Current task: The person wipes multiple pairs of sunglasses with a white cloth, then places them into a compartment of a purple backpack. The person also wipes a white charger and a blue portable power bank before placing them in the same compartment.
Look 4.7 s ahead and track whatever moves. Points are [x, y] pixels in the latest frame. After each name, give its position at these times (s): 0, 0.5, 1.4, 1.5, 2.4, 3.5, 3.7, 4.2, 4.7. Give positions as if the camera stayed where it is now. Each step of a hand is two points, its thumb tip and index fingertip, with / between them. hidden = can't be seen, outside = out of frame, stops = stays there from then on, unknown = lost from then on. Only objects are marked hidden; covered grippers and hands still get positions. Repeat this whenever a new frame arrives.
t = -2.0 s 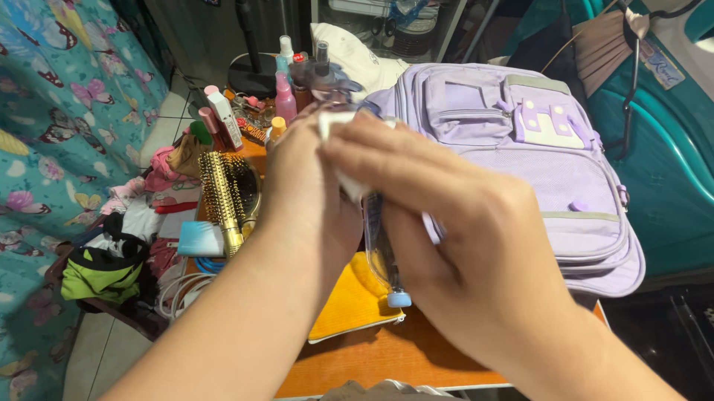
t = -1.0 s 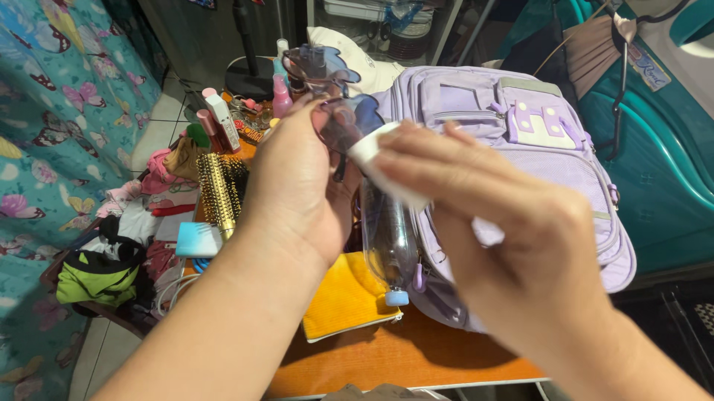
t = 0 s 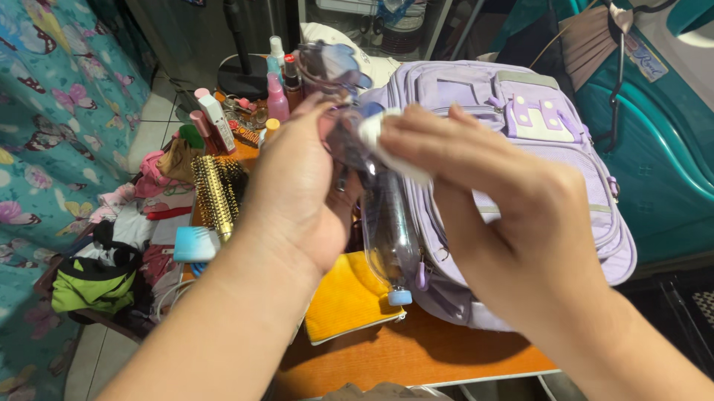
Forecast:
blue sunglasses with ear-shaped rims: [344, 102] [371, 113] [451, 155] [444, 174] [419, 177] [405, 158] [402, 155] [398, 145] [400, 141]
folded white cloth: [388, 143] [383, 133] [461, 101] [462, 107] [492, 67] [436, 117] [424, 117] [418, 127] [429, 108]
left hand: [330, 107]/[347, 94] [365, 117]/[382, 104] [453, 171]/[442, 152] [425, 144]/[403, 145] [385, 144]/[453, 174] [376, 119]/[411, 133] [377, 110]/[415, 133] [370, 100]/[406, 127] [372, 96]/[412, 127]
right hand: [442, 168]/[381, 130] [442, 170]/[384, 128] [477, 97]/[461, 97] [475, 106]/[453, 111] [495, 62]/[487, 48] [490, 148]/[445, 108] [490, 164]/[438, 125] [472, 168]/[423, 125] [488, 152]/[437, 106]

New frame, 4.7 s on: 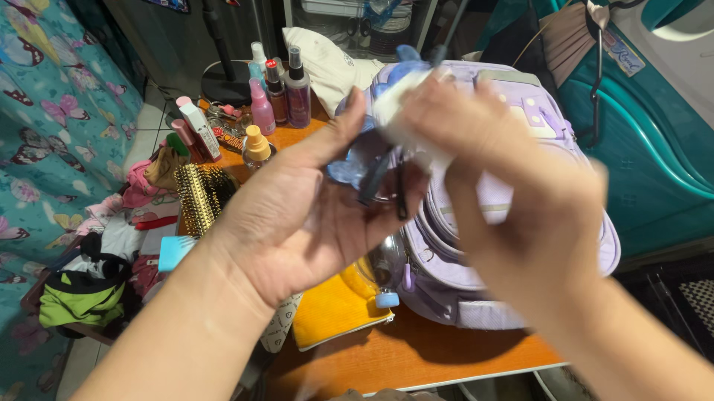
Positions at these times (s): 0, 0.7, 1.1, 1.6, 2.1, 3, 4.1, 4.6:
blue sunglasses with ear-shaped rims: [379, 145] [386, 140] [398, 123] [381, 120] [378, 133] [481, 169] [606, 282] [694, 254]
folded white cloth: [404, 111] [394, 141] [376, 173] [362, 158] [379, 150] [628, 181] [703, 324] outside
left hand: [348, 100]/[391, 130] [348, 106]/[391, 131] [349, 100]/[393, 126] [331, 97]/[373, 131] [333, 112]/[375, 137] [473, 142]/[481, 180] [582, 307]/[635, 236] [577, 264]/[578, 205]
right hand: [464, 154]/[410, 110] [467, 180]/[417, 152] [447, 196]/[385, 164] [432, 185]/[367, 151] [448, 187]/[393, 158] [648, 159]/[624, 153] [653, 303]/[628, 258] outside

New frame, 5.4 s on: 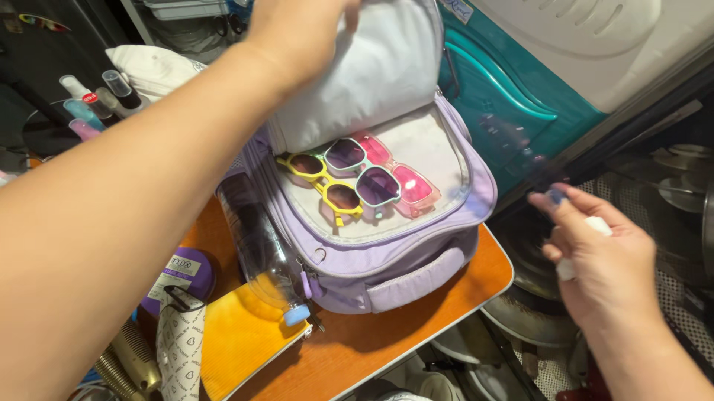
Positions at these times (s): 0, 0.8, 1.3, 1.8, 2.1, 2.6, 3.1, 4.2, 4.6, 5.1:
blue sunglasses with ear-shaped rims: [522, 156] [414, 153] [409, 146] [406, 157] [406, 157] hidden hidden hidden hidden hidden
purple-framed sunglasses: hidden hidden hidden hidden hidden hidden hidden [188, 192] [139, 202] [172, 225]
folded white cloth: [587, 239] [475, 175] [467, 165] [492, 157] [526, 180] [554, 115] hidden hidden [240, 200] [268, 183]
purple backpack: hidden [347, 165] [346, 164] [346, 168] [345, 167] [325, 173] stops
right hand: [557, 202]/[556, 192] [443, 187]/[449, 165] [421, 177]/[442, 166] [453, 152]/[460, 147] [500, 136]/[494, 133] [527, 53]/[523, 42] [203, 243]/[194, 176] [220, 252]/[220, 183] [192, 243]/[193, 191] [242, 236]/[215, 196]

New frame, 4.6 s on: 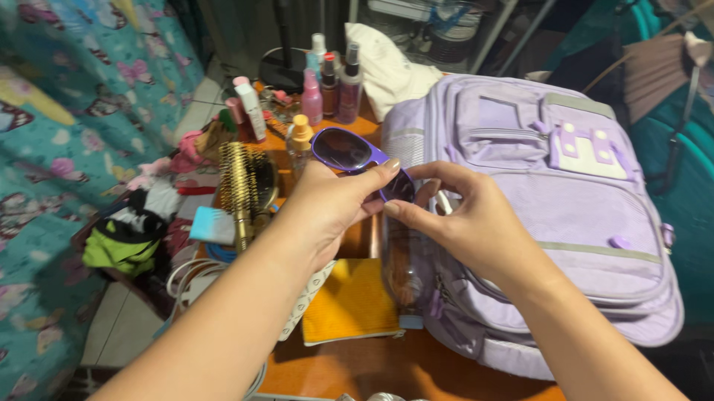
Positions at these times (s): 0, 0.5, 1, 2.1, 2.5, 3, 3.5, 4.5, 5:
purple-framed sunglasses: [366, 163] [393, 196] [404, 181] [397, 158] [402, 131] [404, 132] [391, 127] [411, 124] [403, 147]
folded white cloth: [442, 202] [476, 200] [492, 193] [478, 121] [454, 124] [464, 119] [450, 112] [446, 108] [399, 113]
left hand: [392, 165]/[384, 164] [330, 183]/[345, 201] [355, 205]/[369, 197] [373, 173]/[356, 157] [379, 150]/[360, 132] [377, 149]/[362, 130] [359, 146]/[347, 122] [380, 133]/[368, 114] [398, 144]/[395, 116]
right hand: [390, 216]/[402, 174] [430, 232]/[416, 187] [438, 219]/[428, 175] [482, 127]/[483, 110] [478, 154]/[447, 127] [490, 148]/[460, 118] [478, 148]/[444, 114] [489, 162]/[460, 130] [441, 166]/[406, 127]

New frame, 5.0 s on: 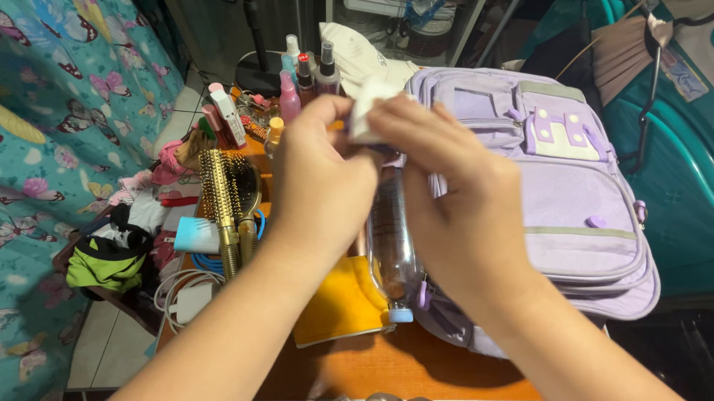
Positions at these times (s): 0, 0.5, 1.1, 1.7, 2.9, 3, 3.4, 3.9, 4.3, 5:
purple-framed sunglasses: [382, 143] [392, 149] [385, 120] [395, 129] [406, 160] [396, 169] [383, 170] [383, 157] [399, 139] [404, 149]
folded white cloth: [373, 109] [372, 106] [401, 114] [387, 94] [481, 177] [475, 184] [485, 109] [369, 165] [373, 175] [439, 77]
left hand: [377, 141]/[372, 113] [377, 139]/[356, 73] [388, 130]/[354, 59] [394, 137]/[363, 59] [349, 118]/[414, 184] [362, 124]/[422, 186] [363, 145]/[416, 189] [369, 147]/[406, 169] [375, 140]/[412, 165] [385, 127]/[425, 164]
right hand: [419, 159]/[380, 123] [433, 164]/[388, 124] [453, 159]/[404, 120] [442, 140]/[392, 101] [457, 107]/[450, 147] [445, 119]/[432, 155] [498, 101]/[488, 55] [426, 181]/[371, 155] [446, 198]/[385, 179] [471, 121]/[435, 87]

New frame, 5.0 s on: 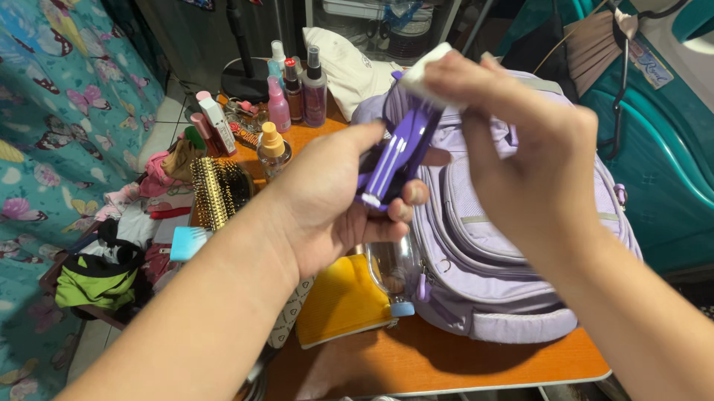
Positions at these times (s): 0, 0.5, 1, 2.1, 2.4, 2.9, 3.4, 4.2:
purple-framed sunglasses: [397, 145] [388, 147] [427, 153] [620, 246] [701, 268] outside [666, 230] [590, 185]
folded white cloth: [430, 74] [400, 101] [434, 124] [713, 326] outside outside outside [648, 211]
purple backpack: [502, 197] [502, 197] [502, 197] [502, 197] [501, 194] [518, 187] [482, 205] [479, 203]
left hand: [378, 124]/[419, 158] [380, 121]/[418, 150] [419, 137]/[454, 166] [605, 266]/[655, 170] [580, 289]/[599, 213] [600, 252]/[613, 211] [517, 60]/[494, 60] [503, 52]/[481, 51]
right hand: [461, 114]/[426, 82] [461, 145]/[417, 121] [503, 175]/[466, 147] [624, 311]/[664, 298] [697, 334]/outside outside [678, 272]/[709, 268] [594, 219]/[618, 170]

